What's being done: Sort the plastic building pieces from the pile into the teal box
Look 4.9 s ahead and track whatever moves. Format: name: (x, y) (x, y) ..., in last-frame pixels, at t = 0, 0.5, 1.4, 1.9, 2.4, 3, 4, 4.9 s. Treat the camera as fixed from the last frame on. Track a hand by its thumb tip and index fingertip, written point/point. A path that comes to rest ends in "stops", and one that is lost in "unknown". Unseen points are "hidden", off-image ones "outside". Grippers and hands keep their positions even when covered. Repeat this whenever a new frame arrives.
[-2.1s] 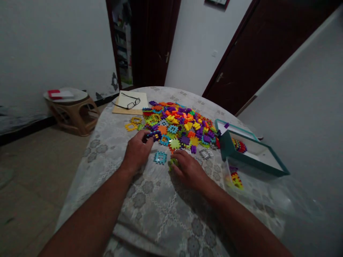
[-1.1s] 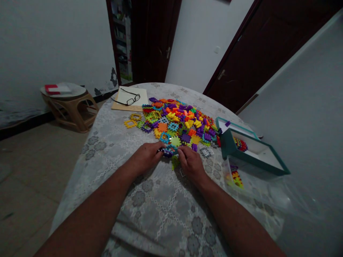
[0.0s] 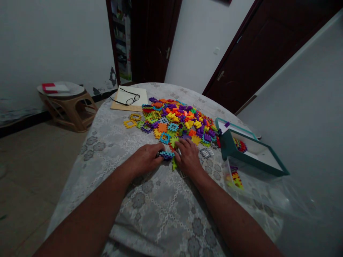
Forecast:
lime green toothed tile: (174, 142) (177, 148) (168, 151) (167, 151) (166, 153) (167, 152) hidden hidden
purple square tile: hidden hidden hidden hidden (185, 141) (187, 142) (167, 151) hidden
left hand: (161, 158)/(164, 157) (162, 158)/(165, 157) (162, 158)/(168, 152) (164, 158)/(170, 153) (162, 157)/(168, 148) (162, 158)/(169, 151) (162, 157)/(172, 148) (164, 157)/(172, 150)
right hand: (175, 151)/(175, 144) (176, 153)/(176, 145) (175, 151)/(172, 152) (181, 146)/(176, 142) (187, 146)/(188, 139) (189, 146)/(187, 141) (173, 153)/(167, 147) (167, 159)/(166, 150)

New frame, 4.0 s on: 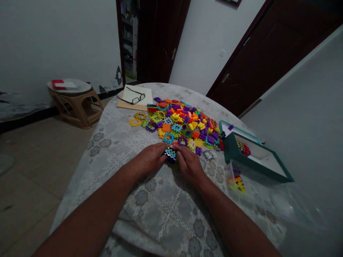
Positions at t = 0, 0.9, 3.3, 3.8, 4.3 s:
stack of purple square pieces: (170, 153) (171, 153) hidden hidden (256, 154)
right hand: (177, 153)/(171, 147) (171, 158)/(170, 149) unknown

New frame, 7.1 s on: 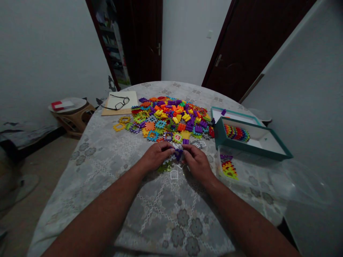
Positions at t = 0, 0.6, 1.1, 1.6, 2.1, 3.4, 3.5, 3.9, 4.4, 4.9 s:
lime green triangle piece: (166, 167) (166, 167) (166, 167) (166, 167) (168, 166) (175, 162) (176, 162) (179, 161) hidden hidden
purple triangle piece: (178, 153) (177, 151) (179, 152) (177, 157) (179, 162) (178, 159) (178, 158) (177, 158) (182, 157) (237, 150)
orange triangle piece: (160, 142) (160, 142) (160, 142) (160, 142) (160, 142) (162, 145) (161, 146) (159, 147) (179, 151) (229, 145)
left hand: (175, 151)/(174, 154) (172, 148)/(172, 152) (173, 148)/(171, 145) (173, 150)/(174, 153) (163, 173)/(164, 171) (160, 148)/(159, 147) (158, 149)/(158, 148) (161, 148)/(158, 144) (176, 156)/(177, 157) (174, 145)/(175, 146)
right hand: (183, 151)/(181, 146) (184, 152)/(181, 145) (180, 151)/(179, 150) (178, 157)/(177, 158) (178, 165)/(179, 164) (179, 162)/(175, 155) (179, 161)/(175, 154) (179, 162)/(176, 155) (183, 160)/(179, 153) (238, 152)/(237, 146)

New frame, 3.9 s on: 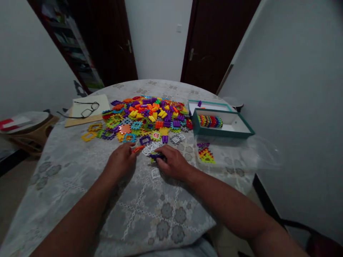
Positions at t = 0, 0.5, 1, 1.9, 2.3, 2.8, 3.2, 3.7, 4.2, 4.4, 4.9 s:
purple triangle piece: (156, 156) (160, 154) (209, 138) hidden hidden hidden hidden hidden hidden hidden hidden
orange triangle piece: (138, 149) (156, 150) (202, 135) (217, 154) stops
grey square tile: hidden hidden (165, 150) (165, 150) (165, 150) (164, 150) (163, 149) (162, 150) (155, 150) (151, 151) (148, 149)
left hand: (139, 150)/(137, 147) (154, 155)/(156, 156) (150, 144)/(153, 145) (149, 151)/(153, 147) (152, 154)/(156, 148) (145, 150)/(149, 148) (147, 156)/(149, 154) (148, 156)/(150, 155) (148, 155)/(151, 153) (147, 155)/(152, 151) (143, 157)/(143, 155)
right hand: (159, 160)/(154, 154) (163, 158)/(157, 151) (210, 139)/(210, 134) (176, 147)/(176, 139) (172, 144)/(174, 134) (160, 152)/(159, 142) (167, 153)/(167, 147) (164, 156)/(165, 148) (161, 151)/(159, 148) (156, 153)/(152, 152) (164, 146)/(161, 140)

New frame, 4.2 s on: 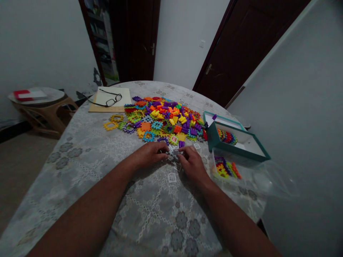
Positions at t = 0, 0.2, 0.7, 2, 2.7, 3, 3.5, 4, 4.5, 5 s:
grey square tile: (175, 153) (171, 153) (167, 151) (166, 150) (165, 150) (166, 150) (166, 149) (164, 151) stops
purple ridged block: (182, 144) (182, 144) (180, 145) (211, 119) (208, 125) stops
yellow square tile: (182, 137) (182, 137) (182, 137) (182, 137) (180, 137) (180, 138) (168, 143) (168, 147) stops
left hand: (167, 157)/(169, 155) (166, 156)/(169, 153) (161, 157)/(161, 156) (165, 155)/(163, 154) (161, 154)/(163, 148) (161, 154)/(162, 150) (160, 153)/(163, 149) (160, 154)/(164, 150) (161, 154)/(164, 149) (160, 153)/(164, 145)
right hand: (180, 155)/(177, 152) (176, 157)/(172, 155) (180, 151)/(178, 144) (214, 124)/(212, 121) (181, 139)/(182, 134) (181, 140)/(181, 134) (173, 144)/(170, 141) (176, 144)/(170, 141) (173, 143)/(173, 139) (171, 148)/(169, 147)

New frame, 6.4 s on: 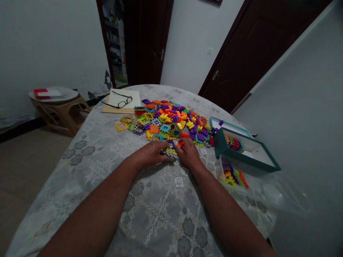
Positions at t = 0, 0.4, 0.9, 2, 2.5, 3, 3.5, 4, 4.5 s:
grey square tile: (170, 156) (170, 156) (169, 156) (169, 155) (169, 155) (167, 155) (168, 154) (167, 149) (168, 150)
orange ridged block: (184, 135) (183, 136) (182, 136) (226, 118) (220, 126) stops
small orange ridged block: (181, 144) (188, 140) (182, 141) (227, 118) hidden hidden hidden hidden hidden
left hand: (169, 159)/(172, 153) (170, 160)/(172, 153) (168, 160)/(171, 153) (169, 158)/(170, 149) (167, 159)/(170, 150) (166, 159)/(170, 152) (166, 158)/(168, 153) (165, 155)/(168, 144) (164, 154)/(170, 144)
right hand: (177, 146)/(177, 141) (186, 143)/(185, 137) (183, 143)/(182, 133) (225, 122)/(227, 119) (188, 135)/(184, 133) (174, 150)/(172, 151) (174, 148)/(174, 149) (175, 145)/(174, 147) (173, 145)/(171, 144)

